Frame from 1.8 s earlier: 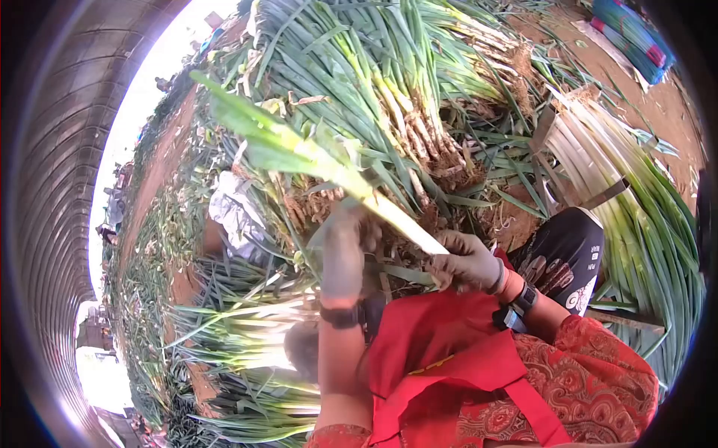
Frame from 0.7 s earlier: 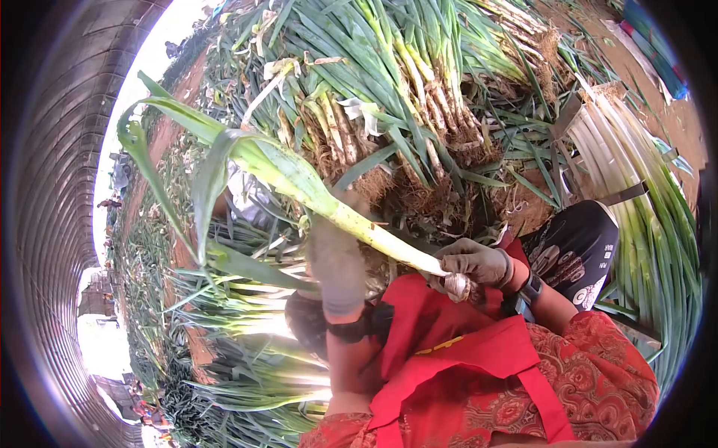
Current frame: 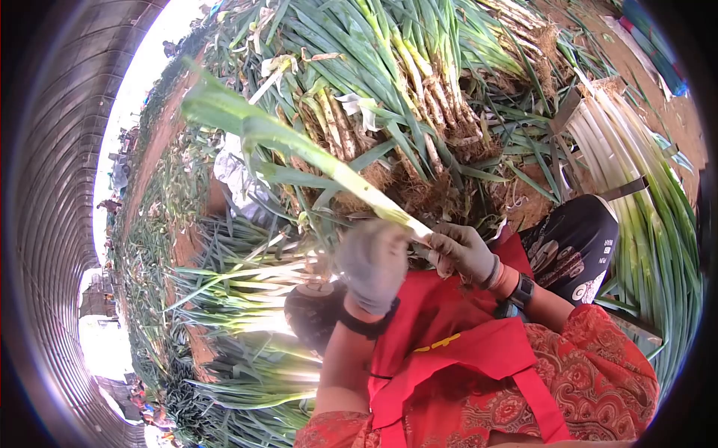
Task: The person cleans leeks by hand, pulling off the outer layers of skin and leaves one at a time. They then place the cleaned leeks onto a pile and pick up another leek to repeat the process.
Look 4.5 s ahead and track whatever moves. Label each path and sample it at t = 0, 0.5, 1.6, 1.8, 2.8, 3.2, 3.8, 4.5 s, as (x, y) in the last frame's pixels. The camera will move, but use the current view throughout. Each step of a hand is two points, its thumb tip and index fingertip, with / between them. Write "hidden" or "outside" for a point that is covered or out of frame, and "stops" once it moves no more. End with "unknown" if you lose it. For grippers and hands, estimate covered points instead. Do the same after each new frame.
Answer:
leek with broad green leaves: (331, 168) (333, 163) (333, 180) (334, 182) (290, 237) (279, 248) (263, 261) (272, 249)
left hand: (398, 227)/(398, 231) (338, 189)/(335, 169) (341, 191)/(347, 184) (338, 195)/(350, 193) (235, 285)/(242, 210) (234, 246)/(250, 227) (219, 261)/(230, 252) (238, 251)/(261, 245)
right hand: (433, 238)/(426, 248) (442, 228)/(444, 211) (442, 234)/(442, 216) (434, 240)/(430, 227) (405, 258)/(399, 243) (359, 252)/(350, 228) (457, 231)/(454, 226) (323, 228)/(322, 224)

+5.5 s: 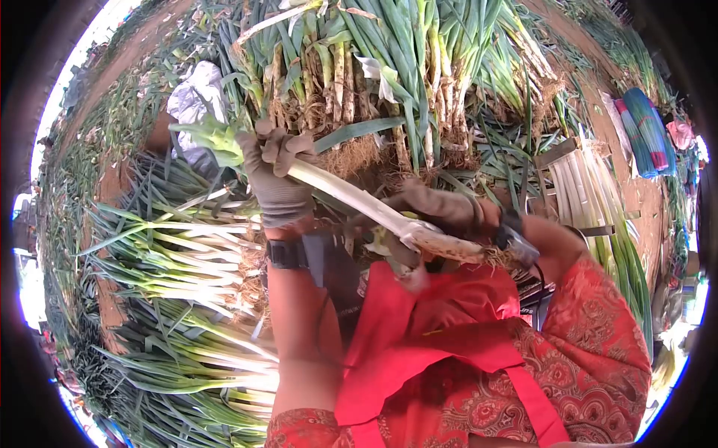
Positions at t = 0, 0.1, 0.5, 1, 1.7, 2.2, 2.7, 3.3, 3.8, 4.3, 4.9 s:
leek with broad green leaves: (297, 169) (291, 167) (222, 197) (230, 188) (216, 183) (240, 168) (263, 156) (279, 160) (298, 155) (306, 159) (272, 160)
leek with slender stalk: hidden hidden hidden hidden hidden hidden hidden (458, 83) (321, 119) (368, 172) (323, 160)
left hand: (239, 132)/(261, 129) (233, 132)/(252, 130) (165, 187)/(185, 180) (212, 167)/(231, 163) (222, 163)/(231, 165) (245, 153)/(257, 154) (273, 140)/(280, 143) (296, 138)/(300, 138) (340, 151)/(324, 125) (333, 157)/(317, 141) (294, 144)/(305, 119)
right hand: (414, 190)/(361, 233) (450, 225)/(393, 240) (601, 220)/(583, 198) (356, 91)/(363, 88) (379, 69)/(377, 63) (405, 109)/(401, 95) (443, 133)/(435, 115) (462, 154)/(439, 129) (361, 206)/(349, 194) (436, 223)/(435, 206) (398, 253)/(384, 247)

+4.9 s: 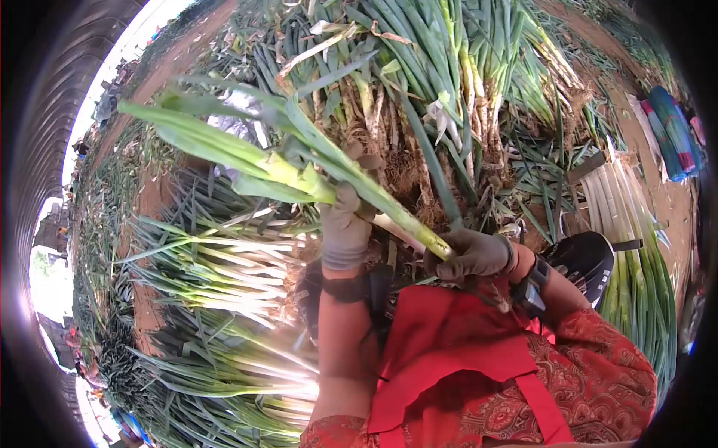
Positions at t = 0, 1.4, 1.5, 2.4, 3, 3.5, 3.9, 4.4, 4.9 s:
leek with broad green leaves: (325, 193) (363, 195) (354, 198) (356, 209) (352, 212) (362, 204) (362, 194) (367, 199) (429, 219)
leek with slender stalk: (370, 190) (409, 211) (402, 212) (398, 220) (407, 232) (417, 222) (419, 213) (420, 217) (452, 219)
left hand: (346, 180)/(353, 154) (395, 187)/(396, 186) (386, 196)/(388, 187) (385, 197)/(359, 174) (391, 217)/(386, 196) (402, 207)/(393, 191) (402, 185)/(395, 179) (401, 188)/(398, 172) (470, 223)/(466, 217)
right hand: (438, 275)/(426, 269) (578, 184)/(582, 185) (578, 184)/(581, 185) (426, 229)/(409, 220) (419, 277)/(416, 269) (501, 268)/(505, 258) (460, 243)/(459, 232) (464, 242)/(463, 235) (512, 233)/(508, 220)

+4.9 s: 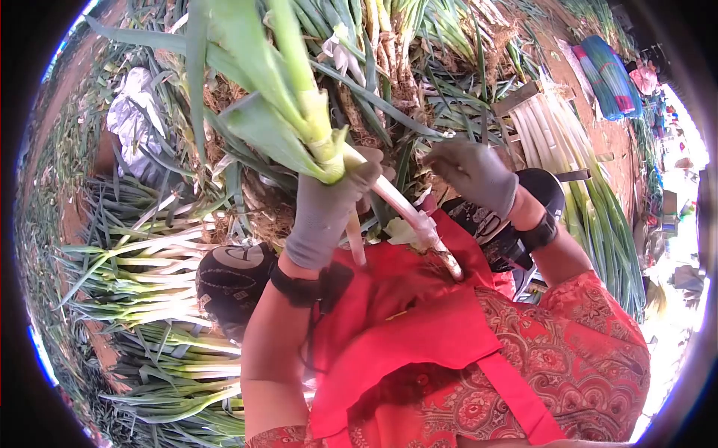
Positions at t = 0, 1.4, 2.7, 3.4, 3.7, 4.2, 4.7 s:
leek with broad green leaves: (329, 168) (78, 347) (109, 239) stops
leek with slender stalk: (357, 162) (91, 328) (129, 249) (129, 249) (129, 249) hidden hidden
leek with long blue-green leaves: hidden hidden (164, 105) (160, 139) (162, 145) (194, 225) (258, 185)
left hand: (379, 164)/(373, 158) (64, 356)/(60, 335) (177, 292)/(180, 292) (203, 304)/(202, 300) (158, 276)/(159, 272) (188, 232)/(196, 215) (199, 220)/(209, 223)
right hand: (437, 170)/(430, 156) (586, 170)/(570, 184) (228, 186)/(234, 180) (177, 146)/(189, 138) (212, 164)/(217, 147) (366, 259)/(336, 214) (422, 134)/(421, 132)

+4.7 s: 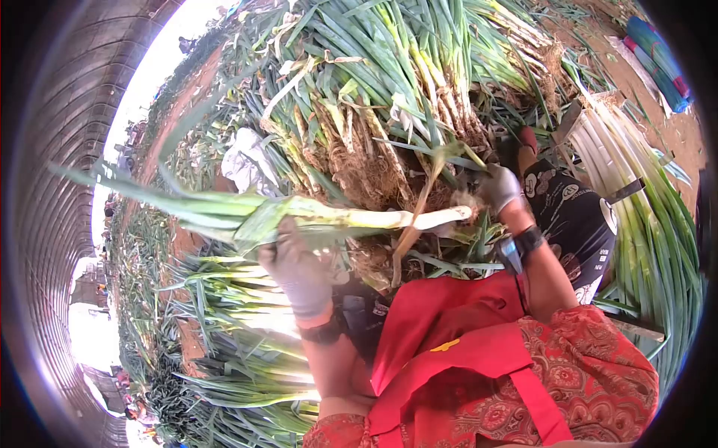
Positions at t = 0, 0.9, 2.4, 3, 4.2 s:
leek with long blue-green leaves: (309, 213) (380, 155) (416, 126) (363, 166) (314, 195)
left hand: (294, 236)/(301, 239) (373, 177)/(368, 166) (427, 209)/(428, 206) (311, 156)/(335, 136) (275, 187)/(311, 166)
right hand: (476, 176)/(478, 175) (426, 220)/(419, 212) (449, 195)/(451, 181) (444, 198)/(433, 216) (365, 203)/(362, 200)

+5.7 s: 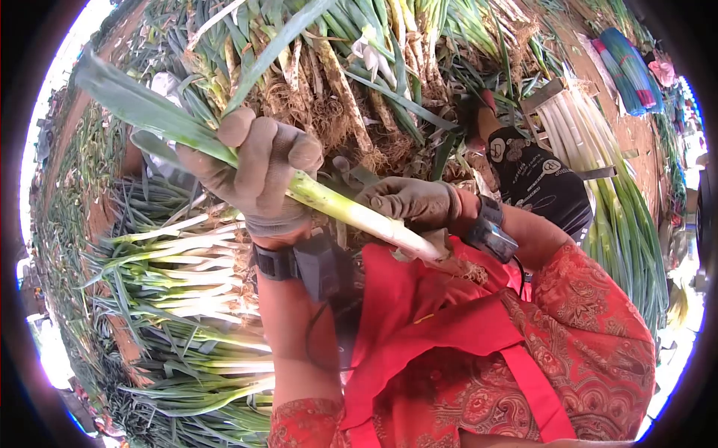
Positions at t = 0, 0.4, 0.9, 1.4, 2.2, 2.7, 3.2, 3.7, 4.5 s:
leek with long blue-green leaves: (301, 187) (253, 196) (256, 156) (180, 192) (268, 312) (287, 315) (297, 320) (301, 322) (260, 328)
left hand: (190, 141)/(233, 144) (154, 158)/(179, 164) (179, 137)/(227, 95) (130, 192)/(139, 196) (248, 315)/(261, 297) (292, 319)/(286, 308) (300, 322)/(297, 322) (325, 335)/(309, 323) (254, 343)/(239, 326)
right hand: (373, 206)/(360, 232) (435, 219)/(430, 212) (387, 166)/(373, 228) (557, 202)/(551, 193) (380, 164)/(371, 146) (279, 187)/(276, 171) (352, 250)/(345, 243) (351, 248)/(350, 239) (396, 177)/(397, 164)

